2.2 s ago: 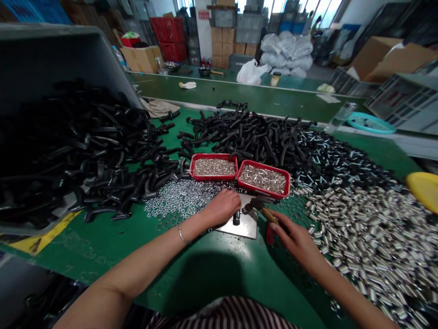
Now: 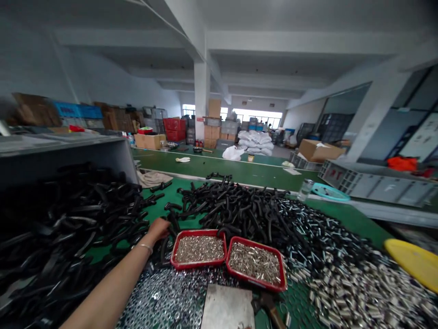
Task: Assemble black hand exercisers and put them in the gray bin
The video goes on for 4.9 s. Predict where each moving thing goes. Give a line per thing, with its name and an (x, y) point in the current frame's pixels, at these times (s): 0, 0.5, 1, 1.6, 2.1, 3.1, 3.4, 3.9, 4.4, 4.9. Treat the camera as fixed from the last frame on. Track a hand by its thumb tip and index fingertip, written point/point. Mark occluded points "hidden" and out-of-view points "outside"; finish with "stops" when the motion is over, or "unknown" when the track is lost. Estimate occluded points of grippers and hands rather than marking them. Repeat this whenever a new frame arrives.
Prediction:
wooden-handled hammer: (272, 313) (272, 313) (272, 313) (272, 313) (272, 313) (272, 313) (272, 313) (272, 313) (272, 313) outside
black hooked exerciser handle: hidden (181, 300) outside (227, 314) (229, 327) outside outside outside (230, 320) (235, 316)
silver metal spring: outside (247, 323) (245, 296) (244, 312) (235, 324) (240, 320) stops

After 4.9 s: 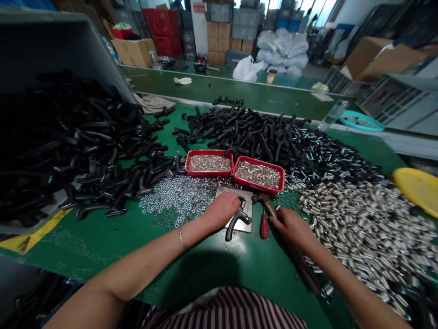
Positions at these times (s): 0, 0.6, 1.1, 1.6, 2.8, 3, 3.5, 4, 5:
wooden-handled hammer: (280, 228) (281, 212) (302, 213) stops
black T-shaped exerciser handle: (234, 222) (242, 219) (226, 209) (226, 216) (225, 211) (226, 213) (225, 220) (227, 218) (222, 221)
black hooked exerciser handle: (240, 202) (235, 204) (241, 212) (241, 214) (240, 214) (240, 215) (242, 215) (243, 219) (239, 221)
small red-handled tool: (264, 227) (264, 227) (264, 227) (269, 199) (262, 212) stops
silver metal spring: (243, 205) (242, 208) (236, 195) (234, 197) stops
left hand: (242, 208)/(237, 208) (238, 223)/(242, 207) (226, 206)/(227, 194) (230, 211)/(230, 199) (207, 169)/(209, 168) (227, 197)/(228, 197) (235, 204)/(233, 204) (231, 204)/(235, 203) (231, 210)/(231, 198)
right hand: (274, 219)/(279, 221) (279, 214)/(277, 210) (279, 219)/(263, 210) (271, 209)/(271, 207) (219, 161)/(217, 162) (221, 160)/(221, 161) (253, 204)/(254, 207) (237, 205)/(237, 205) (235, 208)/(236, 208)

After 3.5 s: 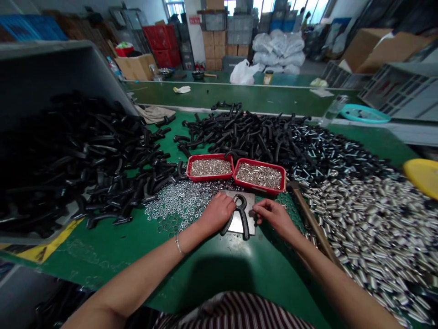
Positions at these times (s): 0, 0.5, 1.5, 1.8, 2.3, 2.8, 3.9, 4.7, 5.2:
wooden-handled hammer: (310, 219) (310, 219) (310, 219) (310, 219) (305, 203) (271, 223) (274, 213) (270, 205) (259, 203)
left hand: (236, 207)/(234, 206) (232, 207)/(236, 205) (232, 212)/(232, 200) (232, 216)/(232, 203) (199, 166)/(200, 167) (202, 165)/(205, 166) (238, 192)/(239, 193) (237, 203)/(237, 196) (231, 211)/(234, 209)
right hand: (253, 205)/(255, 208) (238, 207)/(238, 207) (236, 210)/(237, 211) (242, 209)/(239, 209) (307, 212)/(311, 212) (280, 232)/(280, 238) (275, 216)/(270, 225) (273, 211)/(271, 218) (261, 203)/(265, 212)

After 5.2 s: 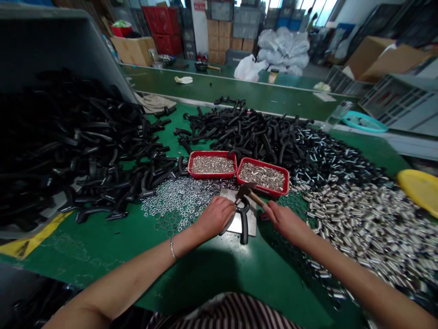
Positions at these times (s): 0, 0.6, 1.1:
wooden-handled hammer: (264, 206) (273, 216) (324, 199)
black T-shaped exerciser handle: (228, 223) (228, 211) (125, 240)
black hooked exerciser handle: (244, 223) (242, 224) (145, 243)
left hand: (234, 213)/(236, 210) (233, 223)/(228, 218) (126, 249)/(128, 240)
right hand: (266, 206)/(269, 215) (275, 222)/(274, 227) (325, 207)/(325, 205)

